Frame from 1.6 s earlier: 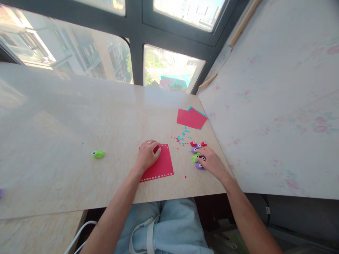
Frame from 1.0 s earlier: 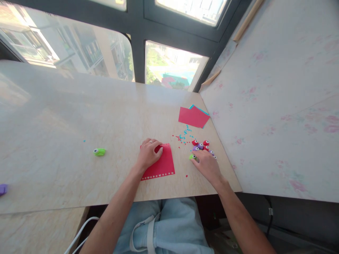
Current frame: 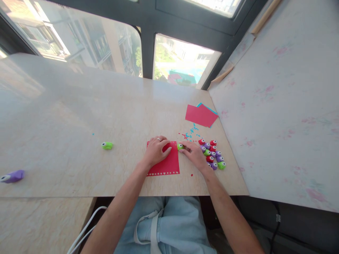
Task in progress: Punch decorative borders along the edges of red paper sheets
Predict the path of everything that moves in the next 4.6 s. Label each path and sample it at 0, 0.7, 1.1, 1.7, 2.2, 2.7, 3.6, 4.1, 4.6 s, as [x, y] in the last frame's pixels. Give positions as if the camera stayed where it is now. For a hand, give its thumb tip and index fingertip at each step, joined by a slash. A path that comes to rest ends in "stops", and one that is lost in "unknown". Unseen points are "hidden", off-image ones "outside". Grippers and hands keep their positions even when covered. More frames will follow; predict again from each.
green craft punch: [181, 147] [180, 146] [179, 146] [178, 146] [177, 147] [176, 147] [176, 149] [177, 152] [193, 147]
right hand: [180, 149]/[178, 144] [180, 148]/[179, 144] [180, 148]/[179, 143] [179, 148]/[179, 144] [178, 149]/[177, 144] [178, 149]/[176, 144] [178, 152]/[177, 147] [178, 155]/[177, 149] [192, 151]/[194, 143]

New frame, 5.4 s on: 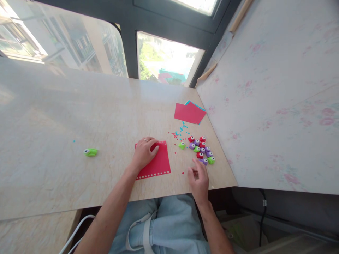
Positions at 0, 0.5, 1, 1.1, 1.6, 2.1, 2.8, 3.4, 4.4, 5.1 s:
red craft punch: [200, 155] [200, 155] [188, 156] [183, 155] [171, 148] [170, 147] [170, 147] [169, 145] [167, 145] [165, 144]
right hand: [191, 168]/[192, 158] [192, 157]/[202, 147] [190, 161]/[187, 154] [186, 160]/[181, 153] [172, 151]/[167, 145] [171, 149]/[167, 143] [170, 150]/[168, 145] [172, 148]/[168, 142] [169, 147]/[165, 142] [168, 146]/[164, 141]

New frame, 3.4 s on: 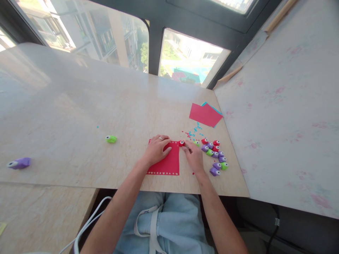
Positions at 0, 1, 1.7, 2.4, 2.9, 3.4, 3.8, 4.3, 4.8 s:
right hand: [185, 146]/[181, 140] [182, 145]/[179, 139] [181, 144]/[178, 139] [178, 144]/[175, 138] [180, 144]/[176, 139] [180, 143]/[177, 138] [178, 144]/[175, 139] stops

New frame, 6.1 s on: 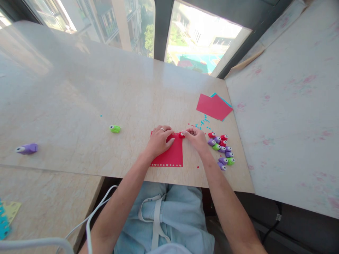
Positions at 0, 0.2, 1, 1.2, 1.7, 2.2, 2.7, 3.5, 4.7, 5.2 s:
red craft punch: [181, 135] [182, 134] [182, 135] [182, 135] [183, 134] [187, 135] [186, 134] [184, 135] [159, 131] [130, 127]
right hand: [183, 131]/[184, 134] [182, 131]/[186, 135] [183, 132]/[187, 136] [183, 130]/[188, 135] [181, 135]/[182, 131] [187, 136]/[187, 133] [187, 136]/[187, 131] [185, 137]/[184, 132] [161, 133]/[161, 130] [128, 128]/[128, 129]

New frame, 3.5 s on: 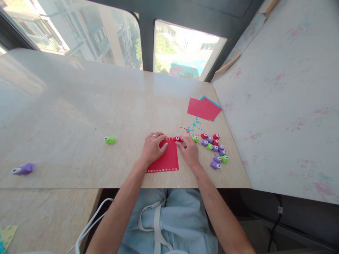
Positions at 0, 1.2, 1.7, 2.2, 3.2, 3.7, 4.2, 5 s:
red craft punch: [177, 139] [151, 137] [124, 137] [118, 135] stops
right hand: [178, 141]/[177, 136] [153, 139]/[153, 137] [122, 138]/[123, 139] [132, 136]/[130, 131] [173, 145]/[172, 137] [175, 142]/[175, 135] [174, 144]/[172, 137] [172, 144]/[169, 142]

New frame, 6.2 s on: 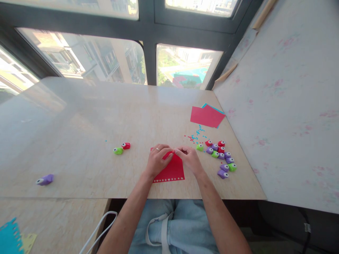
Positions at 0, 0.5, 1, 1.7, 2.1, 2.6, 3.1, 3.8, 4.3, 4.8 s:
right hand: [175, 150]/[174, 154] [175, 150]/[173, 154] [175, 151]/[173, 155] [180, 146]/[180, 151] [185, 144]/[185, 144] [190, 142]/[188, 146] [203, 152]/[200, 156] [220, 160]/[218, 160] [219, 160]/[218, 153] [214, 158]/[214, 149]

